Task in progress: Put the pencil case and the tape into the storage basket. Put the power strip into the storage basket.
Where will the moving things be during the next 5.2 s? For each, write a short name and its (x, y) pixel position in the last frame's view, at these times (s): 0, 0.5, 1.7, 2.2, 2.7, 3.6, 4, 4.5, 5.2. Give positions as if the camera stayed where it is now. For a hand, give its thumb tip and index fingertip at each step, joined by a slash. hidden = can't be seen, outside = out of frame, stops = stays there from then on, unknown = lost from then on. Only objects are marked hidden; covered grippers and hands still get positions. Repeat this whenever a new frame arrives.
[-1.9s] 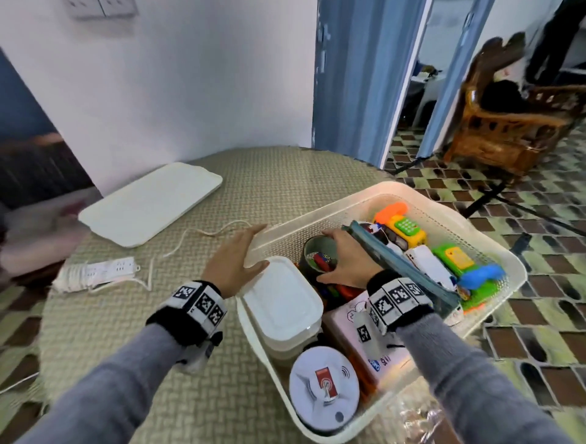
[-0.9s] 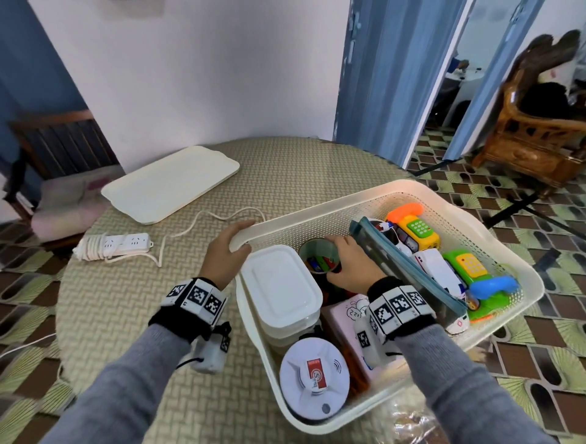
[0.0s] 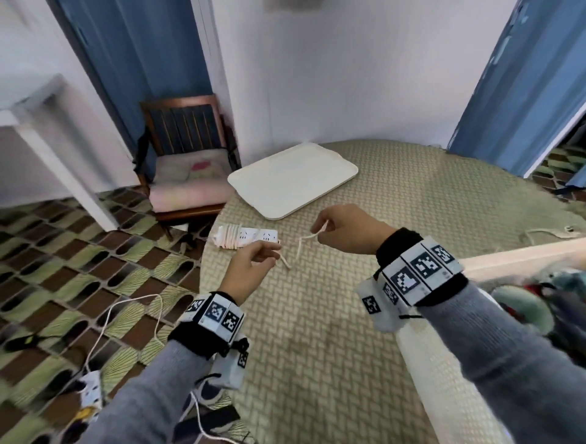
white power strip with cord: (245, 237) (245, 237) (246, 245) (253, 205) (277, 168) (267, 77) (232, 81) (292, 118) (310, 161)
left hand: (274, 261)/(282, 250) (225, 248)/(220, 228) (245, 264)/(235, 230) (245, 220)/(241, 176) (270, 159)/(266, 119) (286, 134)/(253, 78) (257, 130)/(227, 90) (312, 171)/(283, 106) (341, 188)/(327, 122)
right hand: (319, 232)/(314, 230) (262, 254)/(267, 242) (251, 252)/(265, 237) (258, 228)/(272, 194) (284, 202)/(303, 149) (276, 189)/(273, 175) (315, 167)/(311, 172) (334, 161)/(325, 165) (337, 127)/(335, 141)

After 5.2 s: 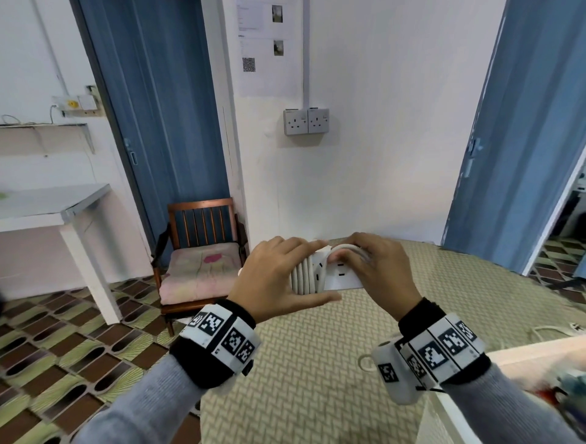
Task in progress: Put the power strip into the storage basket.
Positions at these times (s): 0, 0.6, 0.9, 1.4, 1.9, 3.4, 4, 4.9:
white power strip with cord: (314, 271) (289, 250) (289, 231) (304, 249) (316, 261) (290, 234) (313, 263) (316, 247)
left hand: (339, 294)/(326, 242) (284, 248)/(284, 219) (277, 222)/(280, 195) (307, 243)/(300, 233) (333, 290)/(318, 241) (311, 268)/(293, 216) (336, 295)/(317, 237) (330, 266)/(322, 213)
right hand: (333, 247)/(333, 254) (389, 232)/(387, 221) (354, 242)/(354, 230) (325, 252)/(320, 245) (329, 240)/(333, 240) (340, 268)/(331, 259) (337, 232)/(340, 244) (317, 268)/(316, 269)

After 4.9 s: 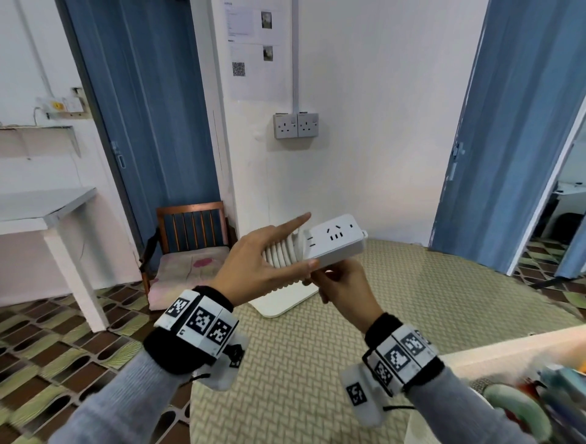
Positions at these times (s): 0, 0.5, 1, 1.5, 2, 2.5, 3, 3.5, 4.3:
white power strip with cord: (304, 247) (274, 233) (309, 260) (290, 266) (315, 244) (298, 250) (308, 267) (283, 258) (269, 239)
left hand: (317, 265)/(309, 213) (298, 255)/(269, 217) (327, 288)/(309, 239) (305, 274)/(292, 247) (326, 243)/(321, 211) (327, 281)/(303, 224) (337, 293)/(313, 243) (300, 258)/(289, 233) (300, 252)/(280, 216)
right hand: (306, 268)/(305, 270) (319, 277)/(317, 275) (327, 237)/(322, 242) (354, 263)/(352, 247) (322, 275)/(320, 269) (331, 253)/(320, 252) (330, 250)/(324, 248) (357, 260)/(354, 243) (327, 280)/(323, 280)

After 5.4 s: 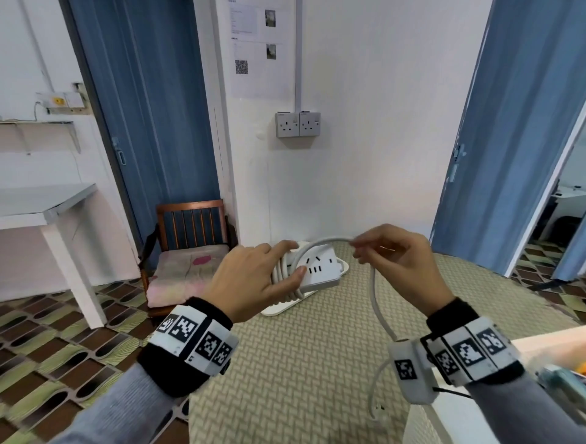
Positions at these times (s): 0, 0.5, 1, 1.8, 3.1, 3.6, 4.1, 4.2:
white power strip with cord: (288, 272) (277, 238) (300, 258) (262, 257) (312, 277) (310, 284) (355, 304) (377, 310)
left hand: (304, 266)/(301, 238) (286, 225)/(282, 213) (331, 272)/(303, 236) (280, 252)/(271, 232) (330, 272)/(316, 255) (316, 251)/(315, 235) (335, 256)/(362, 277) (358, 265)/(394, 290)
right hand: (358, 248)/(355, 241) (336, 289)/(332, 281) (326, 244)/(323, 231) (351, 261)/(351, 255) (323, 245)/(327, 239) (336, 266)/(336, 232) (349, 293)/(367, 265) (367, 302)/(394, 271)

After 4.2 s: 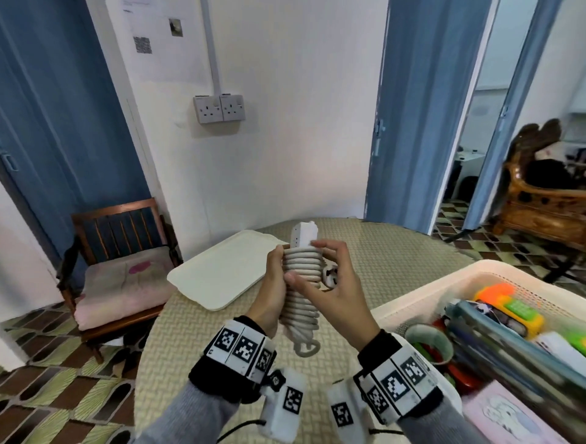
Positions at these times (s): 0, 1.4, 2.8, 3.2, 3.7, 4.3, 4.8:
white power strip with cord: (301, 284) (514, 411) (506, 421) (510, 423) (510, 431) (522, 380) (465, 309)
left hand: (285, 245)/(319, 263) (383, 335)/(375, 303) (387, 337)/(379, 305) (379, 340)/(376, 305) (383, 341)/(378, 304) (413, 339)/(391, 303) (497, 328)/(446, 275)
right hand: (292, 279)/(315, 245) outside/(491, 376) outside/(482, 378) (531, 391)/(509, 370) (486, 409)/(454, 343) (501, 368)/(492, 320) (502, 280)/(496, 269)

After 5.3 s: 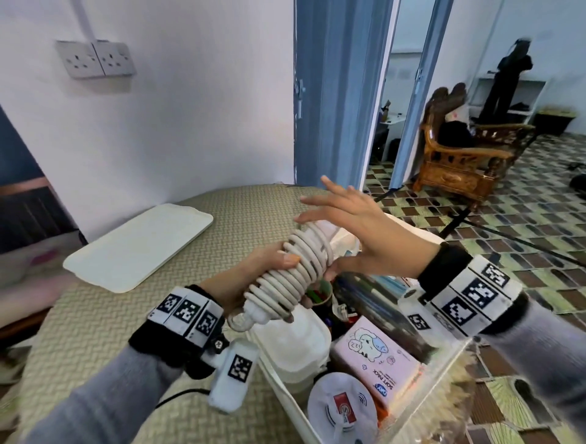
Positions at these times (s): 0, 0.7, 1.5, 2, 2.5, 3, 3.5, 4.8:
white power strip with cord: (287, 273) (311, 256) (287, 246) (300, 251) (296, 253) (257, 224) (304, 245) (311, 239)
left hand: (306, 263)/(316, 268) (340, 285)/(310, 228) (312, 249)/(287, 225) (325, 268)/(307, 233) (319, 251)/(303, 232) (268, 197)/(260, 193) (338, 253)/(307, 230) (325, 217)/(316, 213)
right hand: (321, 272)/(299, 217) (321, 228)/(324, 226) (350, 232)/(351, 259) (325, 218)/(319, 215) (337, 193)/(321, 216) (325, 278)/(318, 273) (309, 215)/(306, 210) (367, 230)/(357, 233)

